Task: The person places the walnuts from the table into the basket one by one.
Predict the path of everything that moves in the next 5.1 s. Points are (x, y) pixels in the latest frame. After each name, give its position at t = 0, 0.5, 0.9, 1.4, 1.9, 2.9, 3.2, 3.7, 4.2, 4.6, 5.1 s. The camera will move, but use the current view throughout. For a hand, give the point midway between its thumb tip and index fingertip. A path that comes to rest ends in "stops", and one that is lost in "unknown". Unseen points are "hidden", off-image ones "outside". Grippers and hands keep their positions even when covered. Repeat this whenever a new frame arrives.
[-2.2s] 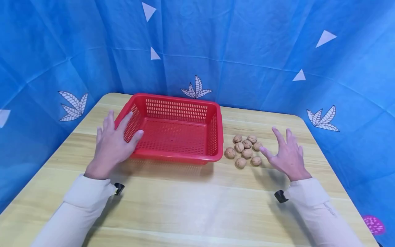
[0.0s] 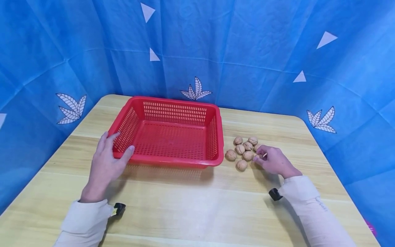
walnut: (257, 158) (257, 148) (253, 139) (244, 130) (232, 125) (204, 123) (199, 126) (195, 130) (192, 139) stops
right hand: (253, 158) (252, 146) (249, 137) (240, 129) (228, 125) (200, 124) (194, 127) (190, 129) (190, 128) (197, 124) (212, 123)

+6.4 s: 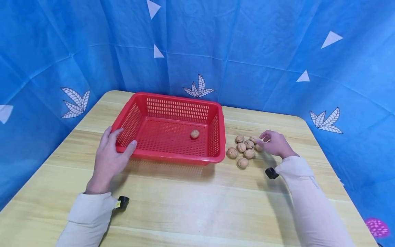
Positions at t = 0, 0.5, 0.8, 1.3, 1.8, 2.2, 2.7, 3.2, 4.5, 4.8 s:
walnut: (259, 147) (260, 147) (259, 147) (260, 145) (261, 139) (256, 134) (246, 126) (236, 120) (209, 116) (203, 118)
right hand: (257, 140) (257, 145) (257, 146) (259, 145) (259, 138) (254, 131) (244, 125) (233, 119) (205, 117) (198, 120)

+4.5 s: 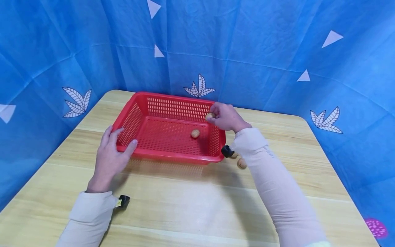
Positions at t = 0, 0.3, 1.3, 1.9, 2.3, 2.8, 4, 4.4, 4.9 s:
walnut: (210, 117) (204, 118) (155, 146) stops
right hand: (206, 117) (199, 119) (195, 122) (207, 117) (218, 115) (232, 117) (252, 135) stops

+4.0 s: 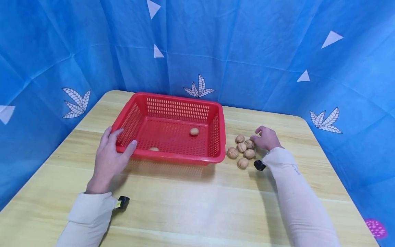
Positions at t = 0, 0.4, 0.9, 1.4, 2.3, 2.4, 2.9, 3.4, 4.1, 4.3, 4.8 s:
walnut: (254, 139) (253, 138) (254, 138) (255, 133) (246, 121) (244, 120) (234, 115) (226, 112) (213, 113) (209, 114) (204, 119)
right hand: (252, 135) (251, 136) (252, 135) (253, 131) (243, 119) (242, 118) (232, 113) (222, 110) (209, 113) (206, 112) (200, 116)

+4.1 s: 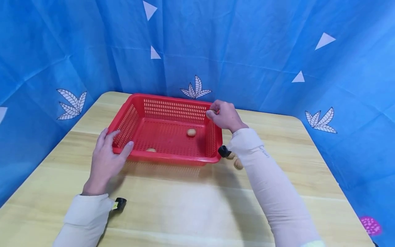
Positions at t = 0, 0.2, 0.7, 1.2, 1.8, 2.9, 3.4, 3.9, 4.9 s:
walnut: (210, 114) (206, 114) (201, 119) (200, 120) (201, 156) stops
right hand: (206, 113) (203, 113) (197, 117) (196, 119) (203, 116) (235, 126) (243, 134) (243, 141) (244, 137)

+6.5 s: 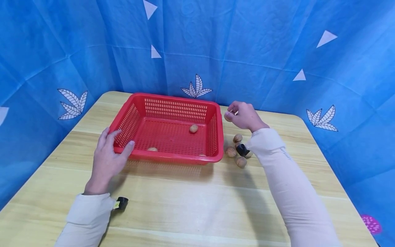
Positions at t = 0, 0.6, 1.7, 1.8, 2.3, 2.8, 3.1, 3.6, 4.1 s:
walnut: (228, 117) (214, 113) (202, 117) (201, 116) (188, 149) stops
right hand: (224, 114) (209, 112) (198, 117) (198, 117) (203, 115) (216, 115) (224, 118) (233, 125) (237, 132)

